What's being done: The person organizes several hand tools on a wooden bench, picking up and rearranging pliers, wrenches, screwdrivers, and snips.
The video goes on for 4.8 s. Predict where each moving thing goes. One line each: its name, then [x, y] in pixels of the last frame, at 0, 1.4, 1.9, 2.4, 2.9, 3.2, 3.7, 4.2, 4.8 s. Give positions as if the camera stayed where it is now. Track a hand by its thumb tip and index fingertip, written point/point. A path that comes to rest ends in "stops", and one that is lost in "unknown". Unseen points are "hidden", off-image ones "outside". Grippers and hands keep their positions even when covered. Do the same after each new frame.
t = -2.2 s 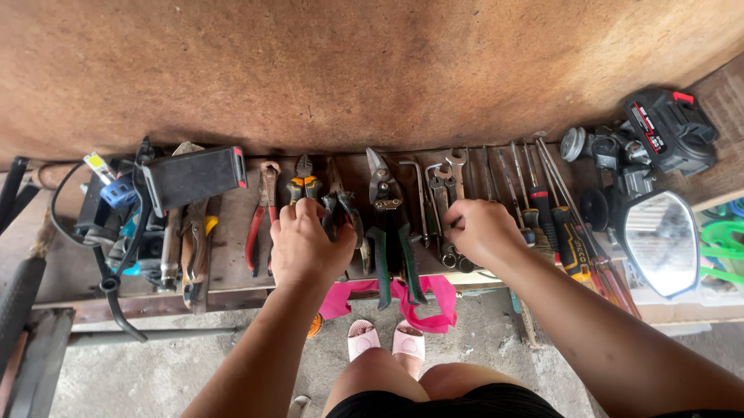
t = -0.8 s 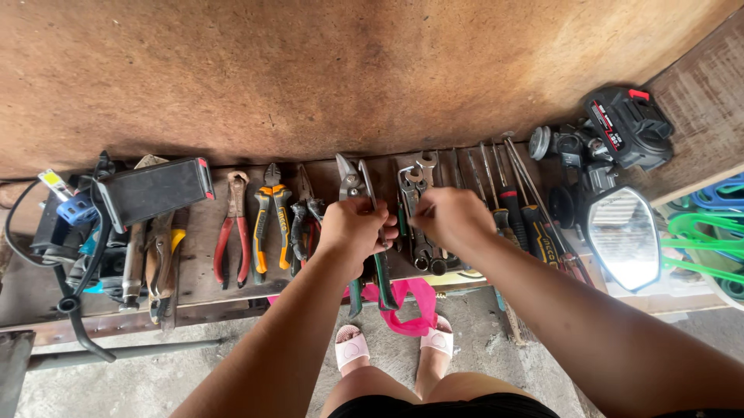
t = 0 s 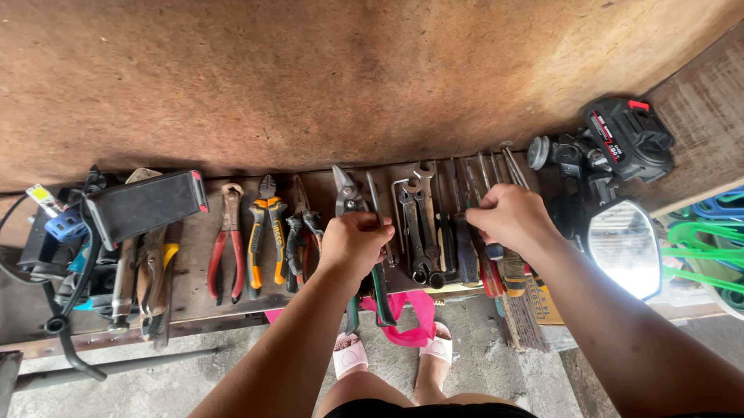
large silver hex key: [377, 211] [380, 198] [368, 210] [357, 222] [360, 223] [361, 225] [363, 231] [368, 229] [364, 225]
thin silver hex key: [398, 215] [398, 215] [398, 215] [398, 215] [394, 202] [423, 174] [506, 187] [504, 196] [504, 196]
silver combination wrench: [412, 230] [412, 230] [412, 230] [412, 230] [412, 230] [412, 230] [412, 230] [428, 232] [418, 201]
left hand: [391, 230]/[389, 225] [389, 222]/[402, 211] [367, 205]/[373, 212] [372, 222]/[375, 223] [373, 226]/[376, 225] [372, 231]/[374, 227] [372, 229]/[376, 228] [381, 238]/[381, 220] [382, 236]/[382, 220]
right hand: [469, 218]/[480, 218] [385, 219]/[394, 225] [388, 212]/[403, 216] [400, 228]/[418, 215] [393, 227]/[412, 218] [428, 197]/[436, 207] [493, 204]/[516, 183] [428, 289]/[421, 244] [442, 294]/[436, 236]

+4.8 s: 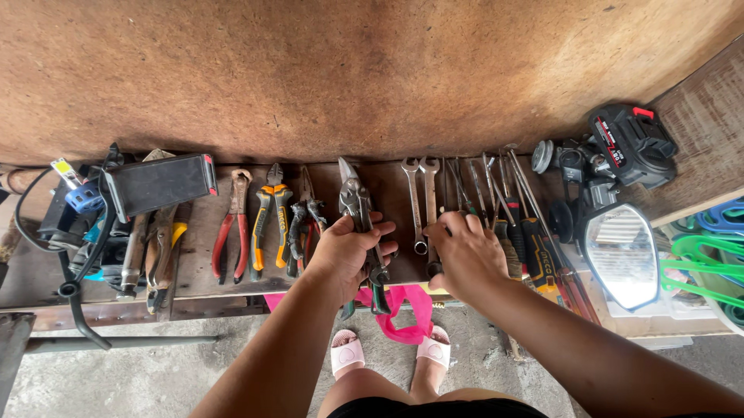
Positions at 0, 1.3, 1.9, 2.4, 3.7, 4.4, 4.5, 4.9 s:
large silver hex key: [362, 221] [369, 211] [358, 211] [343, 219] [337, 224] stops
dark steel wrench: hidden [387, 204] [374, 228] [411, 213] [405, 203] [402, 202] [402, 202] [402, 192]
left hand: [378, 233]/[380, 216] [384, 215]/[400, 197] [370, 208]/[378, 191] [358, 216]/[367, 200] [353, 221]/[362, 208] [359, 230]/[369, 217] stops
right hand: [435, 295]/[432, 236] [397, 245]/[395, 234] [390, 228]/[392, 220] [421, 227]/[420, 224] [396, 257]/[403, 236] [409, 215]/[408, 216] [405, 215]/[408, 218] [388, 237]/[401, 227]

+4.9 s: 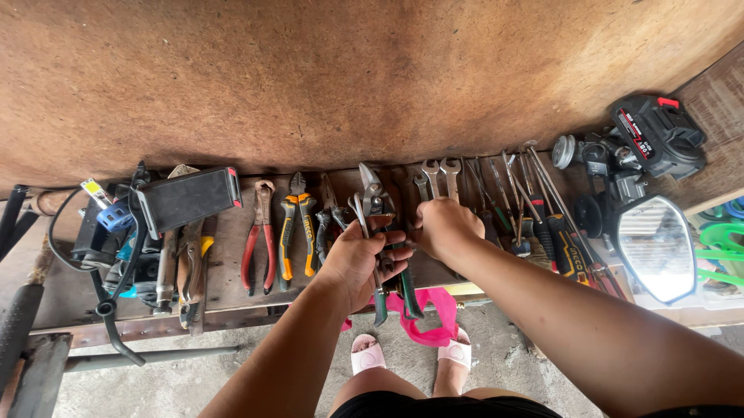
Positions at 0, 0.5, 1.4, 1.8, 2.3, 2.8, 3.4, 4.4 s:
dark steel wrench: [423, 195] [422, 197] [412, 211] [396, 212] stops
right hand: [411, 240]/[423, 229] [427, 240]/[430, 224] [418, 251]/[418, 232] [424, 246]/[408, 226] [444, 218]/[455, 195] [481, 202]/[487, 191] [428, 233]/[436, 214] [426, 242]/[412, 228]

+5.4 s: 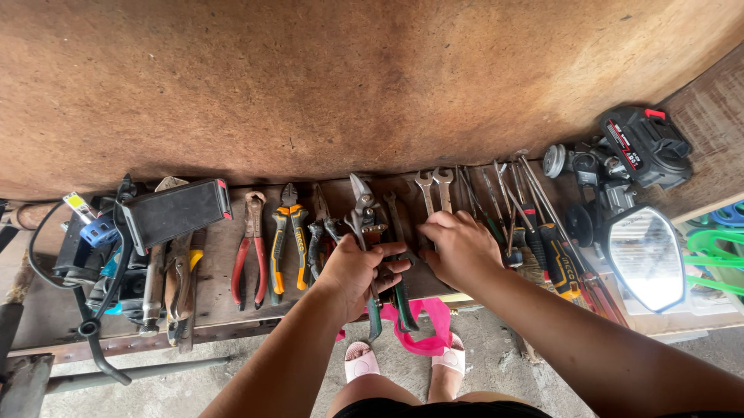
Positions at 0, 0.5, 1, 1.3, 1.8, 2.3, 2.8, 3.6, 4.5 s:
large silver hex key: [362, 244] [388, 240] [416, 245] [428, 236] [413, 236] [382, 235] [350, 236] [348, 240] [358, 243]
thin green-handled screwdriver: [489, 222] [479, 214] [489, 201] [470, 242] [469, 236] [449, 227] [422, 222] [424, 227] [443, 215]
left hand: [378, 246]/[379, 241] [396, 237]/[409, 229] [424, 237]/[430, 213] [434, 231]/[440, 208] [422, 239]/[419, 214] [392, 235]/[384, 207] [364, 237]/[357, 209] [363, 243]/[357, 214] [367, 239]/[372, 213]
right hand: [429, 253]/[425, 232] [475, 222]/[488, 210] [480, 199]/[486, 196] [452, 228]/[449, 216] [457, 227]/[452, 234] [430, 236]/[430, 238] [408, 243]/[421, 243] [410, 250]/[420, 248] [437, 222]/[427, 211]

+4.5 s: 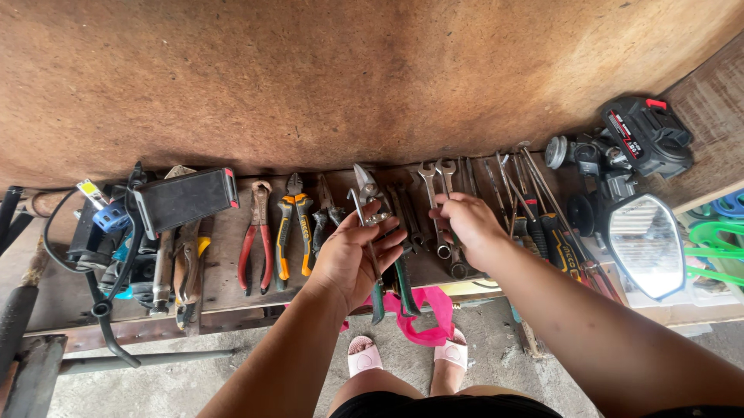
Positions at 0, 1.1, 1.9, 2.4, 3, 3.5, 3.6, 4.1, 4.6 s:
large silver hex key: [365, 230] [432, 197] [429, 205] stops
thin silver hex key: [518, 194] [518, 194] [518, 194] [511, 188] [490, 181] [423, 204] stops
thin green-handled screwdriver: [448, 203] hidden [406, 225] [405, 247] [400, 243] [392, 239] stops
left hand: [373, 228]/[377, 203] [404, 241]/[409, 223] [413, 224]/[415, 210] [400, 217]/[410, 211] [398, 225]/[409, 216] [392, 228]/[403, 219] [391, 227]/[403, 220] [390, 228]/[401, 218] [395, 232]/[404, 218]
right hand: [442, 211]/[432, 202] [432, 226]/[439, 226] [416, 247]/[410, 218] [517, 207]/[529, 197] [489, 204]/[490, 201] [430, 234]/[438, 232] [425, 234]/[435, 231] [427, 236]/[433, 229] [451, 210]/[460, 205]

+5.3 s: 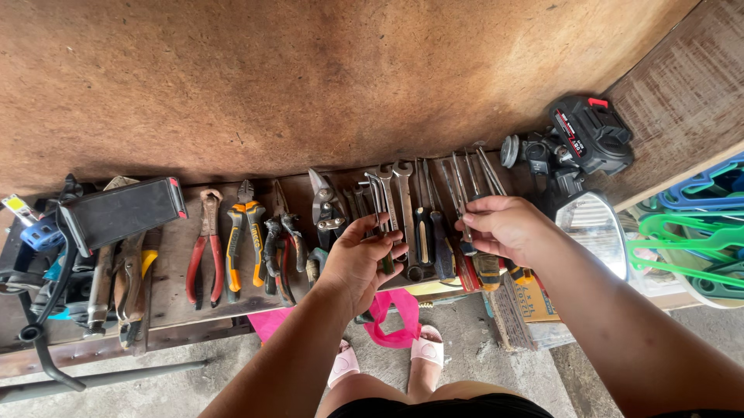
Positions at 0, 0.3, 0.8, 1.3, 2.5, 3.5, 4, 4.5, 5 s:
thin green-handled screwdriver: [384, 246] [383, 244] [390, 248] [355, 239] [358, 240] [430, 262] hidden hidden hidden
stubby black-handled screwdriver: [465, 230] [433, 230] [388, 227] [341, 219] hidden [435, 219] [433, 235] stops
left hand: [391, 242]/[388, 217] [386, 238]/[382, 224] [389, 237]/[389, 221] [351, 223]/[351, 215] [360, 226]/[364, 216] [438, 241]/[437, 236] [421, 234]/[422, 230] [426, 242]/[428, 235] [426, 243]/[427, 236]
right hand: [467, 218]/[464, 212] [432, 231]/[431, 224] [398, 245]/[396, 236] [405, 238]/[409, 234] [463, 206]/[467, 200] [443, 244]/[439, 241] [492, 262]/[498, 242] [482, 303]/[468, 226] [479, 304]/[468, 224]

